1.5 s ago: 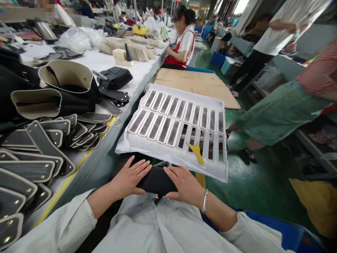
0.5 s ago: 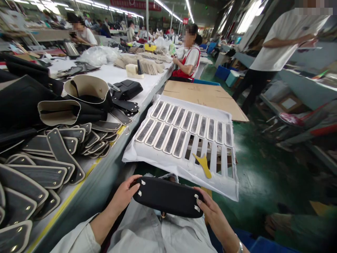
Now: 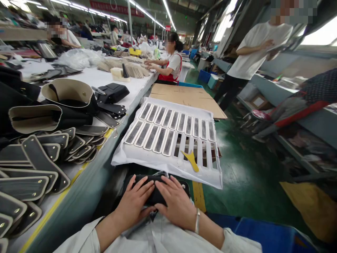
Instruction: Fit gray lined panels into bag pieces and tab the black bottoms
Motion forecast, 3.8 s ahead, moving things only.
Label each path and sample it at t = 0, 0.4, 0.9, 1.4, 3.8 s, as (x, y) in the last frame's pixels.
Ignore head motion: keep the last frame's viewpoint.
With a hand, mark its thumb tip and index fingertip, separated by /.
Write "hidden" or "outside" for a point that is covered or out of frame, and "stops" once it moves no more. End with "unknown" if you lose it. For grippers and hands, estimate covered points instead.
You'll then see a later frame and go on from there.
black leather bag piece: (155, 191) (158, 194) (157, 193) (156, 193) (162, 193)
left hand: (150, 203)/(153, 186) (149, 212)/(150, 194) (130, 189)/(131, 176) (136, 183)/(135, 174) (158, 205)/(168, 180)
right hand: (161, 203)/(159, 182) (170, 211)/(167, 192) (191, 198)/(188, 185) (189, 192)/(185, 185) (181, 188)/(175, 195)

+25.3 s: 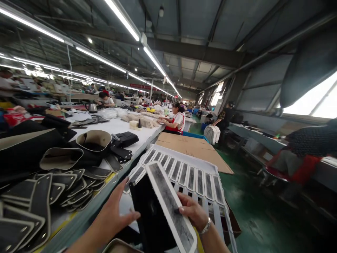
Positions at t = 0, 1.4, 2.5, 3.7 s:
black leather bag piece: (150, 218) outside outside outside
gray lined panel with cream border: (171, 205) (137, 240) outside outside
left hand: (137, 208)/(132, 179) outside outside/(102, 245) outside
right hand: (180, 211)/(169, 197) outside/(156, 232) outside outside

